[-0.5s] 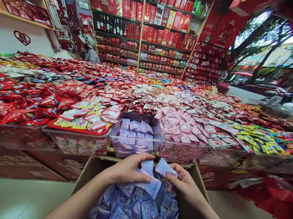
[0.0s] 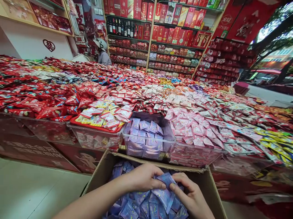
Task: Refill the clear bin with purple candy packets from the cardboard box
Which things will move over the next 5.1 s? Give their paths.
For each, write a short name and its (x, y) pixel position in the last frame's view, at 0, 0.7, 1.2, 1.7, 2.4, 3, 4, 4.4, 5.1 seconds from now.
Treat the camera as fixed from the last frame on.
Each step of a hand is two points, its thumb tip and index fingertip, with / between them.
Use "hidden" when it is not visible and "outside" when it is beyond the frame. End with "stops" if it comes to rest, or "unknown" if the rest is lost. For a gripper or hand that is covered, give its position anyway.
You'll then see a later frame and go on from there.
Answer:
purple candy packet: (168, 181) (173, 193) (168, 138) (137, 142) (138, 145) (138, 145) hidden hidden hidden
left hand: (167, 190)/(165, 189) (165, 202)/(165, 197) (152, 202)/(150, 205) unknown
right hand: (172, 187)/(168, 179) (170, 194)/(172, 196) (173, 138)/(175, 135) (138, 141)/(139, 139) (139, 144)/(138, 142) (136, 148)/(139, 144) (136, 150)/(133, 147) (138, 149)/(135, 147) (135, 145)/(138, 146)

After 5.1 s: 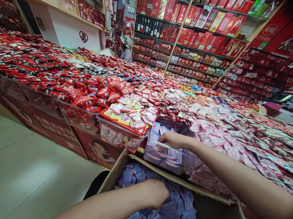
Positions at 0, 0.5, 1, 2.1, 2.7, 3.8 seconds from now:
left hand: (160, 204)/(162, 201) (160, 204)/(161, 201) (160, 205)/(162, 200) (159, 204)/(161, 200) (173, 214)/(177, 202) (198, 206)/(187, 211)
right hand: (158, 150)/(159, 151) (160, 150)/(160, 150) (160, 148)/(161, 149) (158, 148)/(162, 148) (183, 137)/(183, 140) (205, 204)/(199, 207)

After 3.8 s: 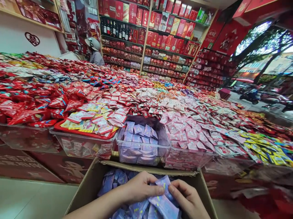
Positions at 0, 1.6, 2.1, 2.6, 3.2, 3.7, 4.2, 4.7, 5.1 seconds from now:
bunch of purple candy packets: (164, 206) hidden hidden (154, 200) (166, 214) (162, 205) (159, 199) (160, 204) (159, 205)
purple candy packet: (165, 184) (147, 151) hidden hidden hidden hidden hidden hidden hidden
purple candy packet: hidden hidden hidden hidden (179, 174) (160, 148) (156, 146) stops
left hand: (164, 193)/(159, 200) (160, 208)/(163, 204) unknown
right hand: (171, 188)/(169, 193) (150, 152)/(150, 156) (147, 147)/(146, 150) unknown

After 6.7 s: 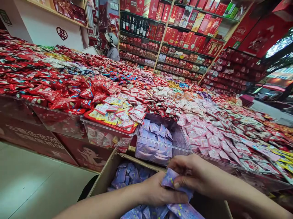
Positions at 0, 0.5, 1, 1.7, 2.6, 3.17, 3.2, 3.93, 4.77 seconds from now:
bunch of purple candy packets: (182, 206) (179, 194) (180, 195) (178, 193) (181, 194) (176, 196) (176, 195) (174, 192) (169, 172)
purple candy packet: hidden hidden hidden hidden (176, 168) (154, 144) (154, 145) hidden hidden
left hand: (189, 201)/(189, 195) (184, 196)/(185, 197) (181, 192)/(181, 190) (179, 190)/(179, 188) (183, 193)/(187, 191) (177, 202)/(183, 193) (177, 202)/(183, 192) (175, 196)/(181, 187) (178, 180)/(175, 179)
right hand: (178, 181)/(173, 177) (155, 154)/(154, 148) (150, 146)/(151, 145) (150, 144)/(150, 144) (186, 178)/(173, 170) (153, 141)/(154, 145) (152, 142)/(153, 146) (150, 152)/(150, 148) (163, 135)/(159, 137)

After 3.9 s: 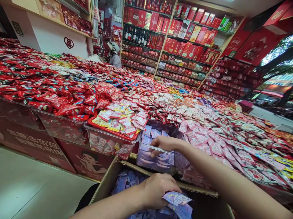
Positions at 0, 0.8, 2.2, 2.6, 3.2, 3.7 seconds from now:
bunch of purple candy packets: (178, 203) (173, 180) (181, 209) (180, 209) stops
left hand: (179, 207)/(185, 198) (182, 189)/(179, 189) (181, 197)/(182, 195) stops
right hand: (152, 159)/(152, 155) (166, 142)/(162, 144) (150, 145)/(154, 148) (150, 157)/(151, 154) (152, 154)/(151, 151) (159, 162)/(152, 149)

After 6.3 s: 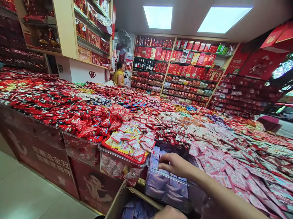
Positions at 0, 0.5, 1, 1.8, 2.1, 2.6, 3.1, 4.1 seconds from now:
purple candy packet: hidden hidden outside outside (183, 157) (159, 156) (156, 160) (163, 156)

